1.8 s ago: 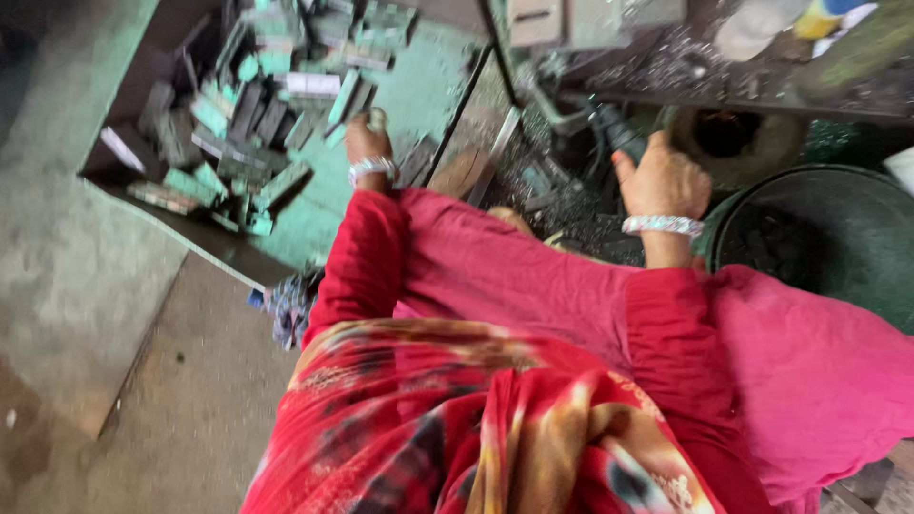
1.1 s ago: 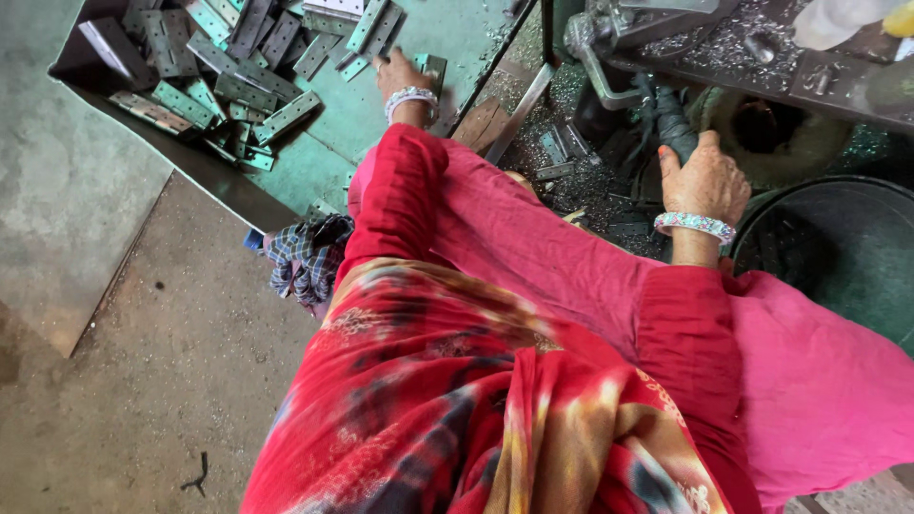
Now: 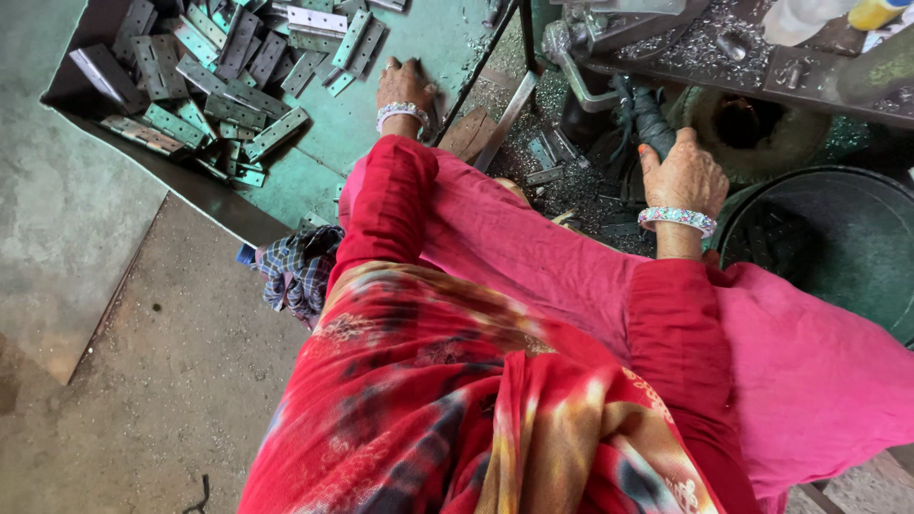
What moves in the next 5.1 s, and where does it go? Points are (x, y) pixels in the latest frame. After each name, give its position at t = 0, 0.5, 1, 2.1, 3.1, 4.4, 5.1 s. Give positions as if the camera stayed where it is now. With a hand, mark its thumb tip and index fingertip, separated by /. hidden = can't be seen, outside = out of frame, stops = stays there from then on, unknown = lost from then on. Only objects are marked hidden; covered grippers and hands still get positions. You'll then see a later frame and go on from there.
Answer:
cloth-wrapped lever handle: (653, 123) (653, 123) (655, 125) (652, 126) (640, 132) (649, 120) (636, 144)
steel hinge with holes: (431, 103) (429, 121) (420, 103) (434, 58) (658, 2) outside hidden
left hand: (430, 89)/(414, 65) (420, 76)/(391, 80) (423, 92)/(403, 92) (422, 67)/(418, 49) (608, 41)/(625, 7) outside outside
right hand: (642, 149)/(680, 148) (644, 150)/(681, 148) (645, 151)/(682, 149) (641, 150)/(677, 151) (631, 157)/(665, 155) (643, 142)/(682, 145) (625, 170)/(661, 163)

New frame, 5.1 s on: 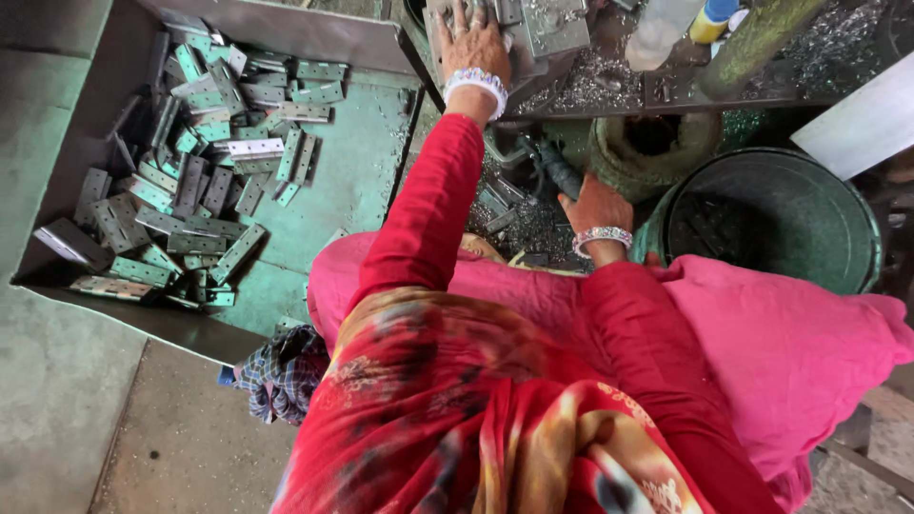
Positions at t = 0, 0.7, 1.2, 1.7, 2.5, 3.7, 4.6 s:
steel hinge with holes: hidden hidden (517, 55) (527, 31) (520, 46) (509, 43) (512, 15)
left hand: (506, 31)/(489, 4) (493, 27)/(487, 6) (510, 117)/(492, 73) (522, 55)/(520, 16) (533, 77)/(507, 69) (515, 58)/(497, 33) (525, 41)/(501, 20)

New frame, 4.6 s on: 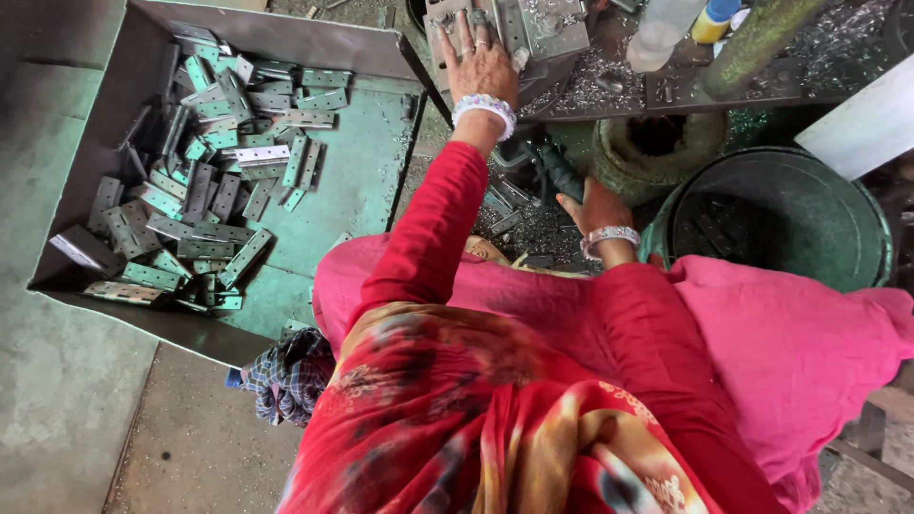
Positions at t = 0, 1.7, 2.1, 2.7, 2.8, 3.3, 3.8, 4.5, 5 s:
steel hinge with holes: (294, 160) (294, 160) (294, 160) (294, 160) (294, 160) (281, 162) (305, 154) (318, 141) (485, 75)
steel hinge with holes: (306, 173) (306, 173) (306, 173) (306, 173) (306, 173) (285, 163) (307, 176) (338, 196) (338, 196)
left hand: (519, 53)/(496, 33) (496, 52)/(487, 33) (492, 34)/(489, 15) (358, 155)/(334, 140) (325, 165)/(291, 159) (315, 170)/(277, 173) (329, 172)/(313, 172) (324, 141)/(311, 140) (495, 106)/(496, 79)

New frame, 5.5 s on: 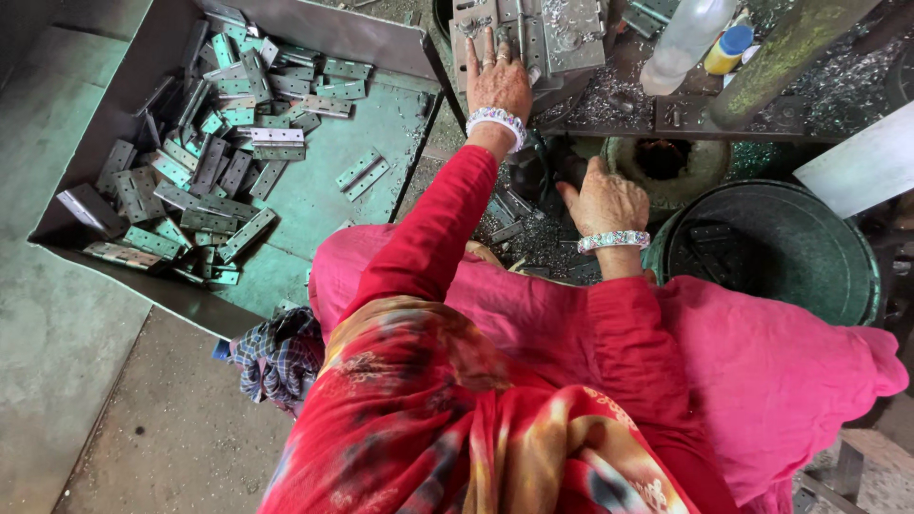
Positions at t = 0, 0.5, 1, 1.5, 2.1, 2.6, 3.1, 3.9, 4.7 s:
cloth-wrapped lever handle: (568, 167) (571, 166) (570, 174) (569, 159) (571, 148) (569, 165) (564, 170) (567, 164) (569, 173)
steel hinge with holes: (526, 43) (526, 40) (525, 43) (527, 28) hidden hidden hidden (533, 32) (534, 26)
left hand: (530, 71)/(514, 65) (529, 66)/(515, 50) (531, 76)/(514, 70) (521, 52)/(515, 21) (509, 50)/(510, 44) (517, 42)/(511, 22) (517, 37)/(508, 16) (520, 30)/outside (539, 49)/(517, 39)
right hand: (564, 188)/(597, 180) (564, 189)/(597, 181) (565, 196)/(597, 181) (563, 178)/(594, 172) (564, 169)/(599, 167) (564, 184)/(596, 181) (562, 191)/(592, 185) (565, 185)/(594, 178) (562, 193)/(588, 193)

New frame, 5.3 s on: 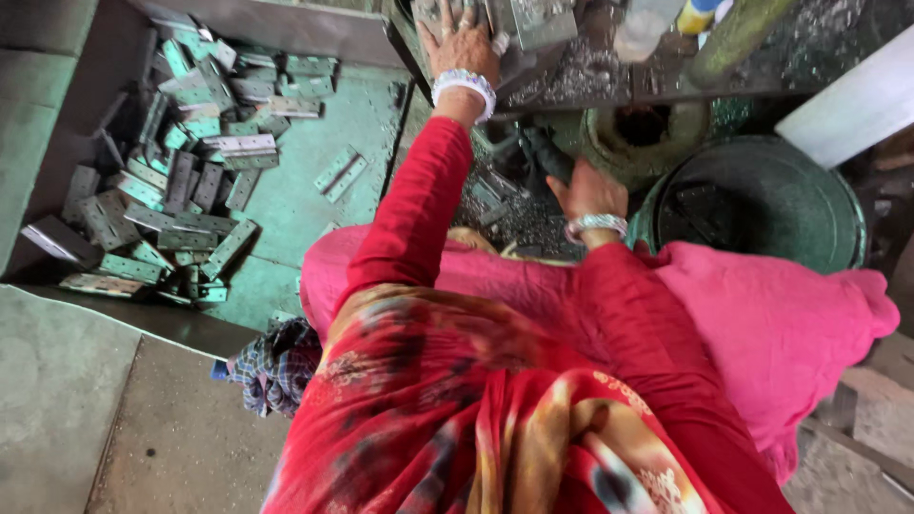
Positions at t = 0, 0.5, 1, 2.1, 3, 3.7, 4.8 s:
steel hinge with holes: (340, 174) (340, 174) (340, 174) (340, 174) (340, 165) (351, 168) (501, 47)
left hand: (496, 42)/(483, 24) (492, 52)/(481, 25) (499, 67)/(483, 38) (482, 34)/(480, 26) (353, 178)/(328, 160) (355, 166)/(343, 157) (510, 75)/(491, 67)
right hand: (547, 172)/(578, 163) (545, 170)/(576, 167) (544, 182)/(574, 179) (542, 188)/(573, 185) (547, 179)/(578, 168) (544, 183)/(575, 173) (543, 186)/(575, 175)

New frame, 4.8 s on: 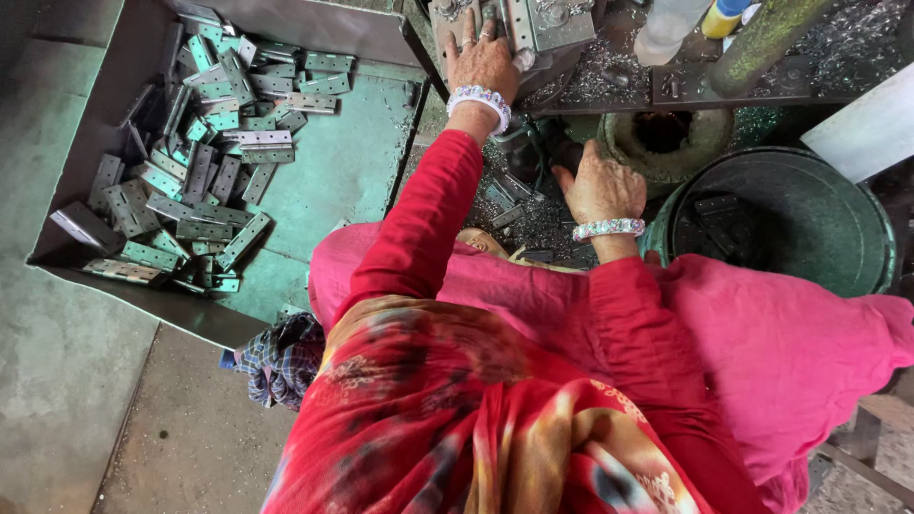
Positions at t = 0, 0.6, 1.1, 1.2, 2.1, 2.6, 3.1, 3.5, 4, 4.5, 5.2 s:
steel hinge with holes: (514, 26) (517, 23) (514, 18) (514, 17) (514, 16) (513, 15) (511, 13) (510, 12) (514, 30) (516, 60) (513, 24)
left hand: (527, 55)/(508, 47) (517, 39)/(501, 24) (505, 39)/(502, 25) (506, 14)/outside (506, 36)/(499, 11) (503, 36)/(497, 11) unknown

